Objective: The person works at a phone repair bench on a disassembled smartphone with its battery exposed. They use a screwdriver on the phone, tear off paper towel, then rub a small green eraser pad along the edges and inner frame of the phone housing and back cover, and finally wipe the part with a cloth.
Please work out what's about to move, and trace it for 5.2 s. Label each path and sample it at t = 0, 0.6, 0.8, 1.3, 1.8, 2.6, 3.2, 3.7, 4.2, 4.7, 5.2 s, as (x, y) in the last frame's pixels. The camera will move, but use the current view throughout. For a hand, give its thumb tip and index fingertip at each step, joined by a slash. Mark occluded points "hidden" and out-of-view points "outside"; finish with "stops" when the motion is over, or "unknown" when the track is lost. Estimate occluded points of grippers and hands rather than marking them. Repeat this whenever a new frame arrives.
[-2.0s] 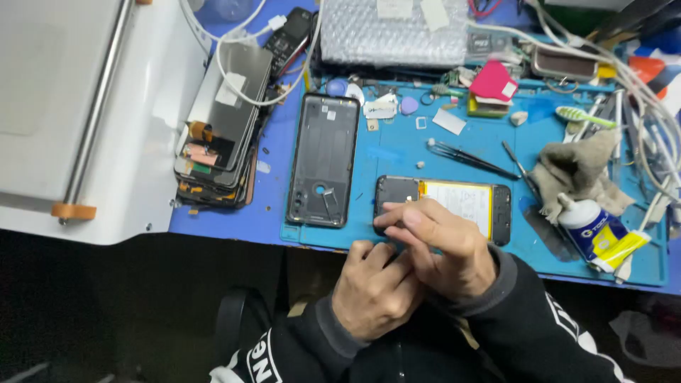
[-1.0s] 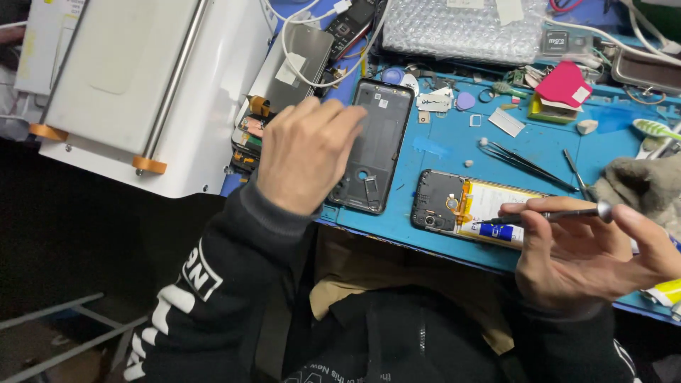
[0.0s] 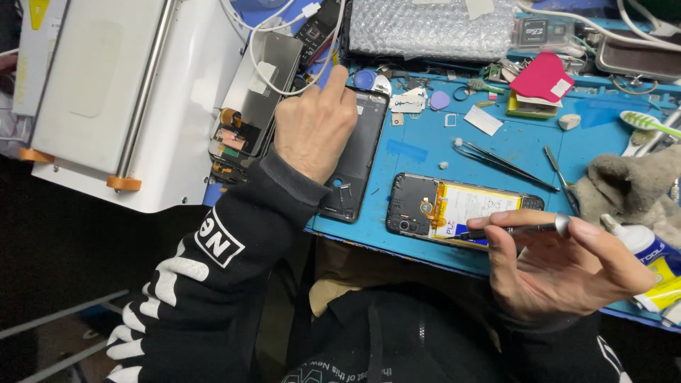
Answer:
black precision screwdriver: (509, 230) (539, 222) (546, 224) (495, 215) (472, 184) (444, 190) (436, 186) (431, 178) (436, 184) (431, 178) (435, 185)
left hand: (335, 105)/(332, 108) (376, 200)/(368, 205) (416, 230)/(413, 222) (424, 222)/(413, 211) (411, 191)/(402, 184) (390, 213)/(410, 190) (380, 213)/(399, 191) (388, 225)/(403, 199) (400, 231)/(400, 196) (386, 243)/(392, 197) (404, 260)/(404, 211)
right hand: (494, 226)/(584, 224) (522, 220)/(606, 220) (522, 210)/(551, 207) (472, 202)/(538, 211) (455, 190)/(521, 189) (447, 191)/(477, 188) (439, 188)/(457, 178) (433, 178)/(447, 169) (422, 189)/(452, 171) (436, 178)/(444, 173) (433, 182)/(443, 174)

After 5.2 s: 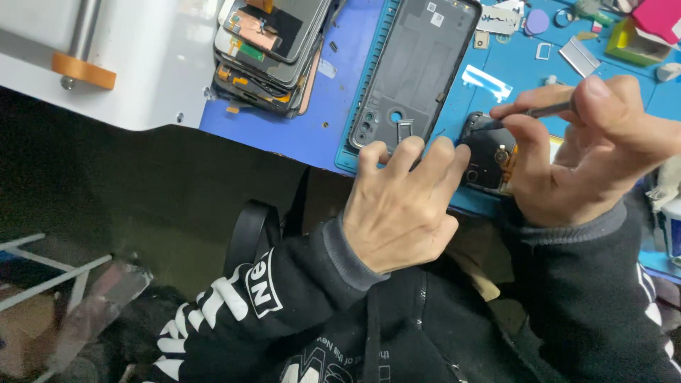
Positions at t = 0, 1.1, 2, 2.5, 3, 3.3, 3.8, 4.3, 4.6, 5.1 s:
black precision screwdriver: (537, 113) outside outside (649, 186) (627, 180) (633, 185) (643, 195) (654, 204) stops
black tweezers: (576, 108) (576, 108) (576, 108) (576, 108) (576, 108) (576, 108) (600, 60) (606, 68) stops
blue and yellow glue tube: (674, 232) (674, 232) (674, 232) (674, 232) (674, 232) (674, 232) (674, 232) (674, 232) outside outside
left hand: (444, 207)/(462, 148) (445, 187)/(477, 135) (442, 186)/(471, 132) (441, 198)/(470, 134) (458, 200)/(473, 142) (459, 210)/(485, 185) (442, 211)/(474, 186) (451, 228)/(500, 209) (490, 248)/(551, 237) (485, 256)/(549, 244)
right hand: (512, 113)/(592, 90) outside outside (628, 215)/(661, 210) (627, 203)/(632, 208) (598, 133)/(622, 97) (613, 81)/(631, 56) outside outside outside

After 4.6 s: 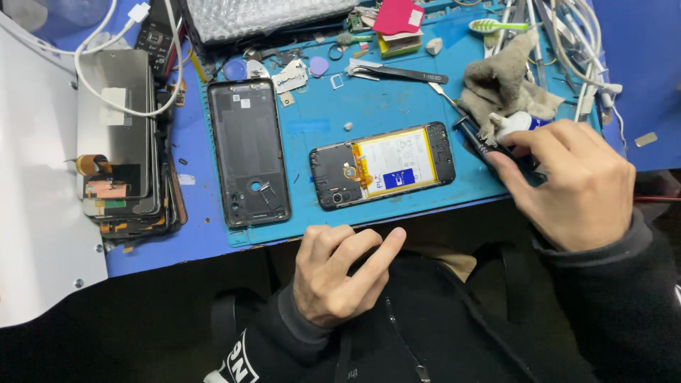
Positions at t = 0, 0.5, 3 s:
blue and yellow glue tube: (529, 136) (622, 108) hidden
left hand: (377, 256)/(399, 230) (375, 265)/(399, 237) outside
right hand: (502, 152)/(520, 136) (576, 123)/(626, 88) (310, 138)/(305, 74)

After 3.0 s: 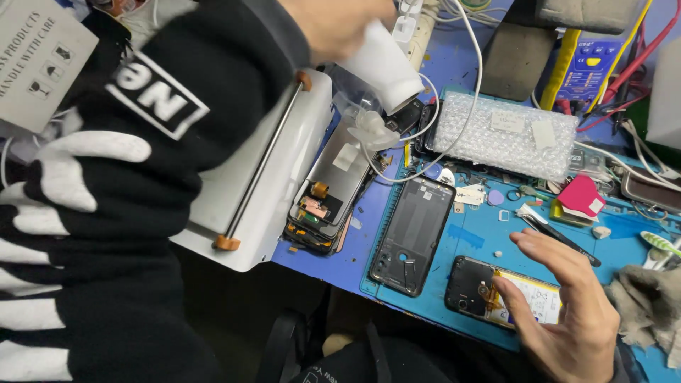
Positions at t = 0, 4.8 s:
white paper towel roll: (383, 66) (365, 146)
left hand: (370, 30)/(390, 22) (337, 250)/(282, 194)
right hand: (498, 277)/(532, 241) (540, 170)/(543, 162)

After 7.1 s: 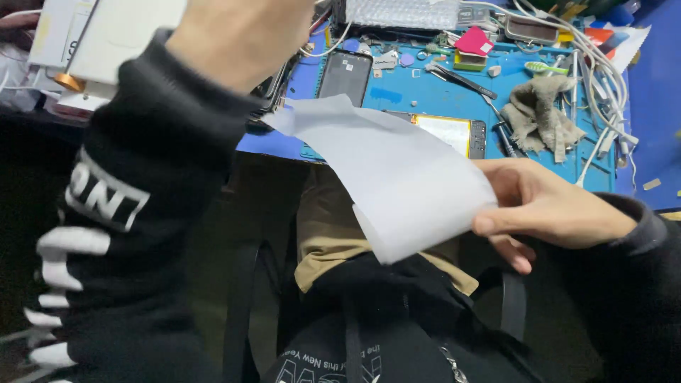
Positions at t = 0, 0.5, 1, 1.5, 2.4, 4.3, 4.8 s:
white paper towel roll: (424, 204) (374, 228) (352, 249) (415, 90) (348, 141) hidden hidden
left hand: (342, 112)/(344, 39) (397, 278)/(370, 162) (326, 296)/(374, 158) (364, 256)/(381, 223) (280, 132)/(330, 110) unknown
right hand: (470, 226)/(435, 195) (435, 303)/(389, 253) (432, 258)/(393, 228) (518, 136)/(440, 119) (418, 172)/(387, 165) (498, 71)/(505, 45) (519, 88)/(520, 65)

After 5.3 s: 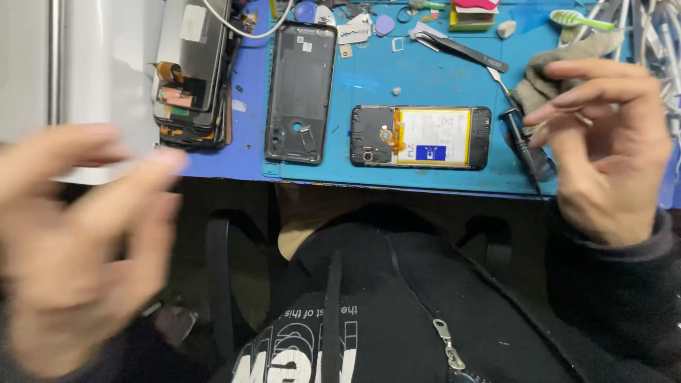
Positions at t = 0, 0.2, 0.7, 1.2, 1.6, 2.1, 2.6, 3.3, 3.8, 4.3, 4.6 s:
opened smartphone with exposed battery: (420, 137) (420, 137) (428, 129) (426, 122) (430, 128) (437, 133) stops
small SIM card tray: (308, 139) (308, 139) (308, 139) (308, 139) (308, 139) (308, 139) (309, 138) (376, 104) (427, 78) stops
gray-beige cloth: (559, 74) (559, 74) (559, 74) (559, 74) (559, 74) (559, 74) (559, 74) (559, 74) (559, 74) (559, 74) (590, 74)
left hand: (153, 184)/(161, 163) (371, 180)/(377, 138) (394, 169)/(386, 97) (403, 157)/(375, 71) (427, 215)/(414, 136) (428, 221)/(415, 148) (319, 155)/(308, 123) (397, 96)/(409, 66) (410, 96)/(404, 50) (284, 131)/(287, 105) (311, 126)/(312, 97)
right hand: (563, 107)/(571, 96) (472, 147)/(489, 107) (461, 167)/(467, 87) (464, 172)/(470, 96) (478, 157)/(477, 135) (481, 154)/(480, 131) (489, 148)/(493, 125) (493, 154)/(495, 133) (469, 152)/(466, 127) (536, 124)/(535, 102) (600, 74)/(633, 24)

